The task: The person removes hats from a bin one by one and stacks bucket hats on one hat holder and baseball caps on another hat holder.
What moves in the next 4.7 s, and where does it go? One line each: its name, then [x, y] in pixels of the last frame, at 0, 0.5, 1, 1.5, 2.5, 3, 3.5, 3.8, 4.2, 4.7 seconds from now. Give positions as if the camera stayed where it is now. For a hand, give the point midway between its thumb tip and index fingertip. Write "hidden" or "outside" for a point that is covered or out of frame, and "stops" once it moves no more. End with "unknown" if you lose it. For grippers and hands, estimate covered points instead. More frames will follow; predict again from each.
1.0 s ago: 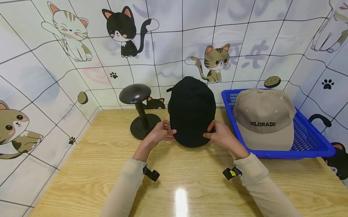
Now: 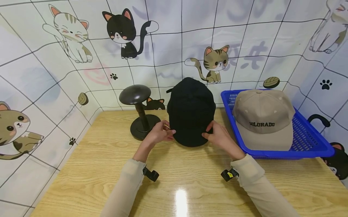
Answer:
beige Colorado baseball cap: [264, 118] [264, 118] [264, 118] [264, 118] [264, 118] [262, 117] [259, 116] [262, 112] [272, 98] [279, 91]
left hand: [175, 130] [174, 128] [187, 133] [208, 135] [243, 139] stops
right hand: [208, 133] [209, 129] [230, 110] [268, 100] [290, 119] unknown

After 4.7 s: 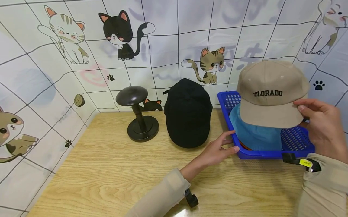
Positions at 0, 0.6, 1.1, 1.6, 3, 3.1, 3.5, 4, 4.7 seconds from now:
beige Colorado baseball cap: [272, 92] [272, 88] [273, 83] [258, 80] [199, 83] [195, 83] [190, 82] [190, 82] [188, 87]
left hand: [239, 139] [239, 139] [237, 137] [229, 125] [179, 112] [176, 112] [171, 110] [170, 107] [168, 110]
right hand: [297, 102] [300, 100] [299, 97] [285, 95] [222, 101] [218, 103] [213, 104] [212, 103] [210, 109]

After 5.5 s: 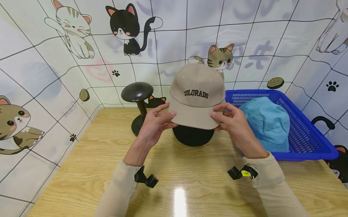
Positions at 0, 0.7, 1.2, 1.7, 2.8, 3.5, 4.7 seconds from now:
beige Colorado baseball cap: [197, 93] [196, 102] [195, 108] stops
left hand: [175, 108] [176, 115] [177, 121] [178, 126] [179, 129] [178, 131] [196, 129]
right hand: [215, 112] [213, 123] [211, 130] [210, 134] [210, 134] [210, 134] [263, 108]

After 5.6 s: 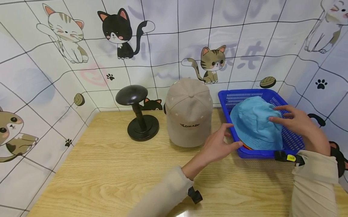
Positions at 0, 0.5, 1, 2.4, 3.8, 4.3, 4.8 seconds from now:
light blue bucket hat: [257, 122] [257, 122] [257, 122] [259, 122] [266, 113] [271, 109] [278, 105]
left hand: [240, 134] [246, 141] [246, 142] [246, 142] [246, 142] [247, 142] [243, 140]
right hand: [276, 113] [277, 118] [279, 117] [278, 114] [300, 96] unknown

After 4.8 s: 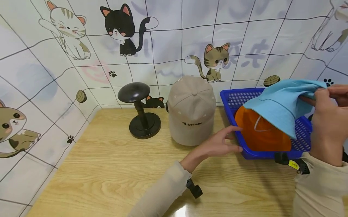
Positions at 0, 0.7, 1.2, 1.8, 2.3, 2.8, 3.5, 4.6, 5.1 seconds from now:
light blue bucket hat: [284, 104] [255, 117] [256, 118] [256, 117] [262, 101] [231, 86] [159, 80] [133, 87] [134, 98]
left hand: [246, 140] [234, 117] [232, 119] [233, 123] [233, 117] [199, 112] [137, 100] [119, 99] [120, 106]
right hand: [329, 85] [275, 110] unknown

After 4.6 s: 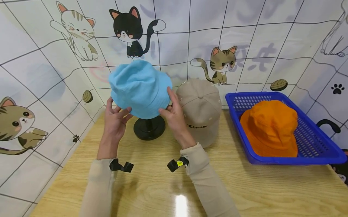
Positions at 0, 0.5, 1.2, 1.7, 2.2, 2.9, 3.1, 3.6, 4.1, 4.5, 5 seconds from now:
light blue bucket hat: [140, 89] [140, 99] [140, 105] [140, 107] [141, 109] [143, 110] stops
left hand: [125, 100] [125, 107] [126, 112] [124, 108] [125, 115] [128, 116] [130, 116] [127, 117] [123, 117] [111, 110] [130, 102]
right hand: [166, 97] [165, 105] [162, 115] [160, 118] [161, 120] [161, 119] [161, 119] [158, 124] [158, 121] [156, 111] [192, 103]

